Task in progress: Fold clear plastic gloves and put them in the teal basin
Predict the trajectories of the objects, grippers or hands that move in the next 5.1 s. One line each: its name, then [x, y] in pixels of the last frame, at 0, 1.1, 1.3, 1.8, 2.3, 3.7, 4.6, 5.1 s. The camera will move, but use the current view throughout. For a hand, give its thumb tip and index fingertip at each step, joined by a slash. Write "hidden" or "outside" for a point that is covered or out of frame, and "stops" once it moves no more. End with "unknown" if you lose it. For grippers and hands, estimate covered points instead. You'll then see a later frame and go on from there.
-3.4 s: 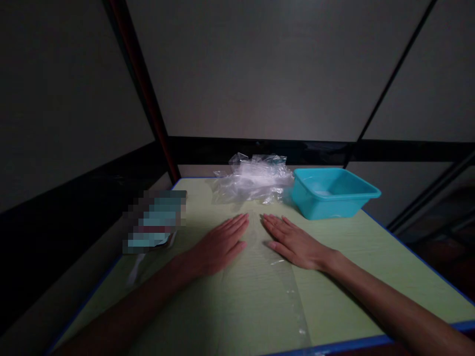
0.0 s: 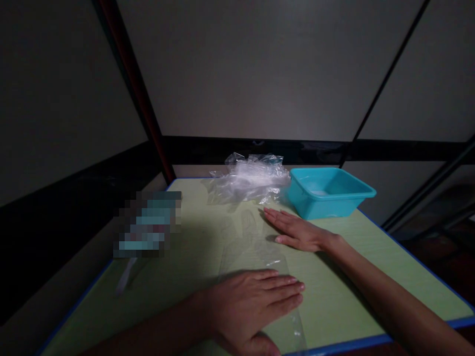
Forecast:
clear plastic glove: [256, 267] [255, 267] [255, 265] [255, 266] [254, 257] [254, 275] [254, 283] [250, 273]
left hand: outside/[309, 299] outside/[310, 300] outside/[309, 300] outside/[310, 302] [282, 350]/[304, 286] [230, 214]/[262, 227] [231, 214]/[263, 232] [234, 214]/[266, 242]
right hand: [276, 243]/[263, 216] [267, 229]/[258, 209] [254, 240]/[242, 218] [232, 244]/[221, 223] [247, 227]/[235, 209] [276, 232]/[267, 251] outside [272, 269]/[266, 279]

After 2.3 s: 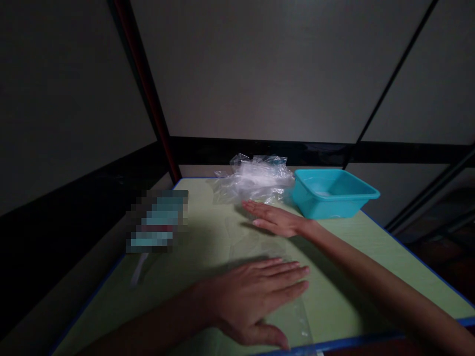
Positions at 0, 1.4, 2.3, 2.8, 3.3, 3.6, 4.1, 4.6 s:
clear plastic glove: [260, 255] [261, 272] [261, 279] [257, 270] [258, 243] [257, 238] [257, 235] [257, 234]
left hand: [290, 343]/[309, 283] [237, 213]/[267, 226] [238, 213]/[268, 231] [240, 213]/[272, 240] [237, 211]/[261, 226] [244, 224]/[252, 222] [241, 216]/[251, 214] [245, 219]/[242, 201]
right hand: [253, 226]/[241, 208] [282, 231]/[273, 250] outside [279, 266]/[272, 276] [275, 214]/[272, 220] [274, 211]/[272, 219] [271, 213]/[272, 210] [273, 221]/[275, 207]

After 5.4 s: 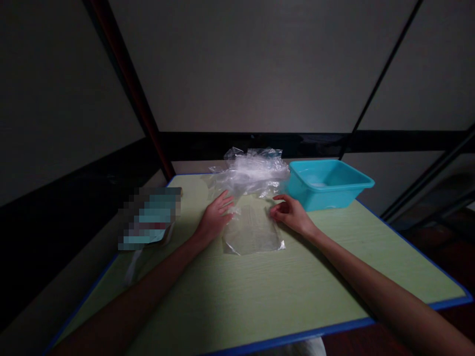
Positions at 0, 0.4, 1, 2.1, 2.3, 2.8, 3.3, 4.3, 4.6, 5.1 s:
left hand: [236, 215]/[228, 191] [233, 215]/[227, 190] [226, 215]/[226, 198] [231, 236]/[225, 222] [228, 236]/[224, 224] [225, 236]/[227, 222] [236, 281]/[248, 244] [260, 230]/[272, 215] [254, 224]/[264, 208] [252, 218]/[259, 203]
right hand: [273, 215]/[272, 202] [273, 215]/[270, 201] [274, 212]/[272, 202] [273, 212]/[271, 202] [273, 212]/[271, 202] [274, 212]/[270, 202] [273, 212]/[271, 202] [279, 205]/[282, 212] [271, 211]/[274, 206] [263, 214]/[261, 201]

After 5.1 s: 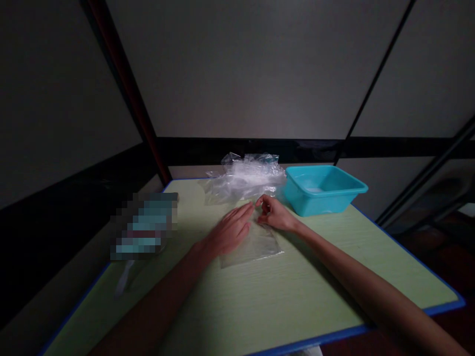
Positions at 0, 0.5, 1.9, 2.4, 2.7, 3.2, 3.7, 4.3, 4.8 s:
left hand: [248, 224]/[256, 208] [252, 227]/[260, 214] [262, 236]/[271, 224] [262, 237]/[271, 227] [263, 237]/[270, 226] [269, 246]/[274, 224] unknown
right hand: [260, 220]/[258, 206] [263, 214]/[264, 202] [280, 209]/[280, 228] [282, 212]/[283, 235] [284, 216]/[285, 237] [284, 217]/[285, 237] [287, 217]/[284, 237] [287, 216]/[284, 236] [291, 215]/[287, 234]

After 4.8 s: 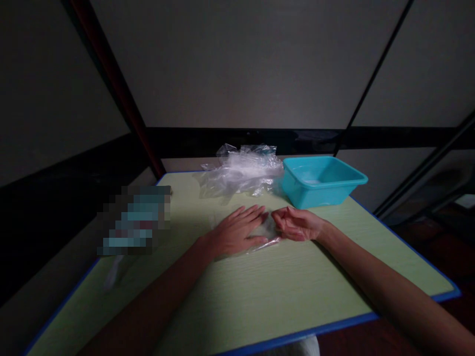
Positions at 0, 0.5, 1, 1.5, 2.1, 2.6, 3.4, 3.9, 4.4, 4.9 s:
left hand: [266, 243]/[269, 217] [267, 249]/[268, 217] [267, 252]/[269, 219] [267, 252]/[269, 215] [267, 246]/[266, 210] [245, 230]/[239, 207] [243, 235]/[235, 213] [242, 233]/[237, 213] [239, 233]/[241, 218] [212, 260]/[223, 251]
right hand: [287, 208]/[283, 227] [294, 217]/[292, 227] [267, 235]/[274, 241] [269, 224]/[274, 226] [253, 235]/[250, 206] [249, 231]/[247, 206] [248, 239]/[249, 214] [248, 238]/[248, 215] [257, 230]/[250, 224] [279, 245]/[281, 250]

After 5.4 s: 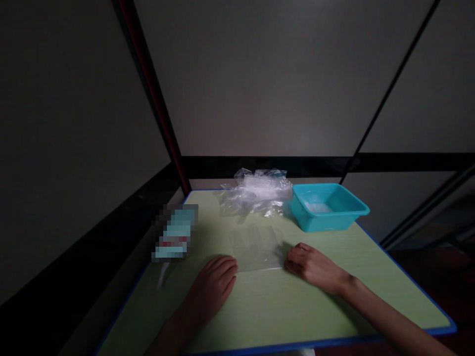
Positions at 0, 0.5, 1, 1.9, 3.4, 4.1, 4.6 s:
clear plastic glove: [258, 248] [258, 248] [256, 247] [257, 247] [264, 250] [262, 251] [262, 271]
left hand: [233, 277]/[242, 272] [235, 277]/[242, 273] [236, 277]/[242, 273] [244, 280]/[257, 252] [238, 243]/[243, 242] [233, 232]/[232, 239] [243, 244]/[240, 250]
right hand: [288, 266]/[292, 271] [286, 265]/[290, 271] [289, 266]/[283, 267] [282, 257]/[283, 259] [291, 236]/[290, 240] [295, 229]/[295, 230] [284, 241]/[288, 244]

